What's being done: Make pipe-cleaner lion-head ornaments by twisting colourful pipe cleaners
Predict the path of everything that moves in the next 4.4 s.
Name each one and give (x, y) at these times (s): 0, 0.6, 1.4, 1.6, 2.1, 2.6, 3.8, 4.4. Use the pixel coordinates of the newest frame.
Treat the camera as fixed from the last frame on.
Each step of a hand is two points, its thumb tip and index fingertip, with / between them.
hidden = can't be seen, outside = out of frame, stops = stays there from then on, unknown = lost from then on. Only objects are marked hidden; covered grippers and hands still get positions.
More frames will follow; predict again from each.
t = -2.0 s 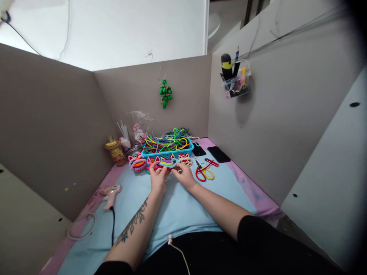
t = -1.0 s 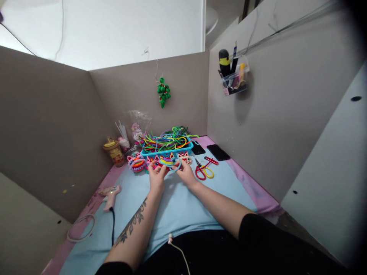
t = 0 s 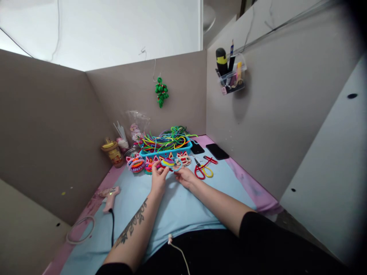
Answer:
striped pipe-cleaner lion head with red frame and light blue strand: (167, 163) (171, 164) (166, 162) (167, 163) (168, 164) (167, 165) (172, 170) (172, 180)
left hand: (168, 167)/(161, 162) (170, 167)/(163, 163) (165, 166)/(158, 162) (166, 167)/(160, 162) (167, 166)/(161, 161) (169, 169)/(161, 162) (169, 170)/(165, 160) (172, 174)/(170, 166)
right hand: (172, 168)/(174, 167) (174, 170)/(174, 165) (171, 168)/(173, 169) (170, 170)/(173, 172) (174, 165)/(178, 167) (174, 168)/(173, 169) (175, 169)/(172, 169) (174, 186)/(173, 178)

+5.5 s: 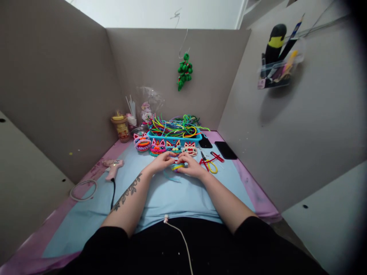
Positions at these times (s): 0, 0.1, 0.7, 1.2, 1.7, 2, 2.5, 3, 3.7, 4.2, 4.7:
striped pipe-cleaner lion head with red frame and light blue strand: (178, 165) (178, 166) (179, 166) (179, 165) (179, 165) (180, 165) (181, 164) (180, 165) (180, 163) (180, 165) (175, 153)
left hand: (176, 161)/(176, 157) (176, 161)/(176, 157) (177, 162)/(172, 155) (176, 160)/(173, 154) (176, 159)/(175, 154) (177, 160)/(179, 158) (176, 159)/(179, 157) (176, 160)/(175, 163) (176, 159)/(178, 159) (178, 162)/(177, 165) (173, 153)/(171, 155)
right hand: (177, 171)/(177, 165) (178, 170)/(176, 165) (177, 171)/(177, 166) (183, 159)/(182, 156) (183, 162)/(185, 155) (184, 161)/(186, 155) (184, 160)/(186, 155) (183, 159)/(182, 161) (183, 158)/(185, 160) (182, 156)/(182, 157) unknown

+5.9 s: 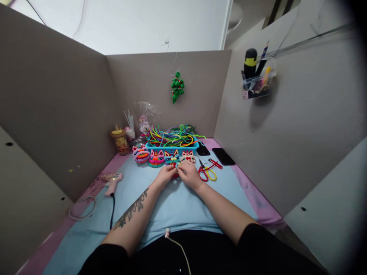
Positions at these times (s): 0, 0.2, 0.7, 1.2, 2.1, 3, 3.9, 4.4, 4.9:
striped pipe-cleaner lion head with red frame and light blue strand: (176, 167) (176, 166) (175, 164) (175, 163) (174, 162) (179, 161) (169, 158) (171, 160) (169, 162)
left hand: (179, 170)/(178, 171) (176, 168)/(176, 167) (173, 165)/(173, 163) (174, 163)/(173, 163) (172, 162)/(170, 161) (177, 167)/(175, 162) (167, 161)/(166, 158) (169, 161)/(168, 160) (167, 162)/(167, 161)
right hand: (179, 169)/(176, 171) (177, 172)/(174, 173) (178, 172)/(177, 175) (179, 171)/(179, 174) (179, 170)/(178, 173) (179, 167)/(178, 167) (184, 162)/(185, 163) (183, 162)/(186, 163) (181, 168)/(179, 166)

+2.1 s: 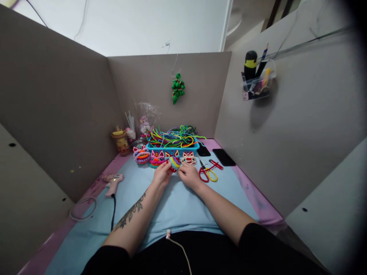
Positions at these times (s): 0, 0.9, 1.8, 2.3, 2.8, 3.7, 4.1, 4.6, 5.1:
right hand: (180, 171)/(179, 174) (179, 168)/(178, 168) (185, 163)/(185, 164) (184, 163)/(186, 164) (182, 169)/(180, 167) (178, 173)/(177, 174) (180, 170)/(178, 170) (182, 169)/(180, 170) (179, 170)/(179, 172)

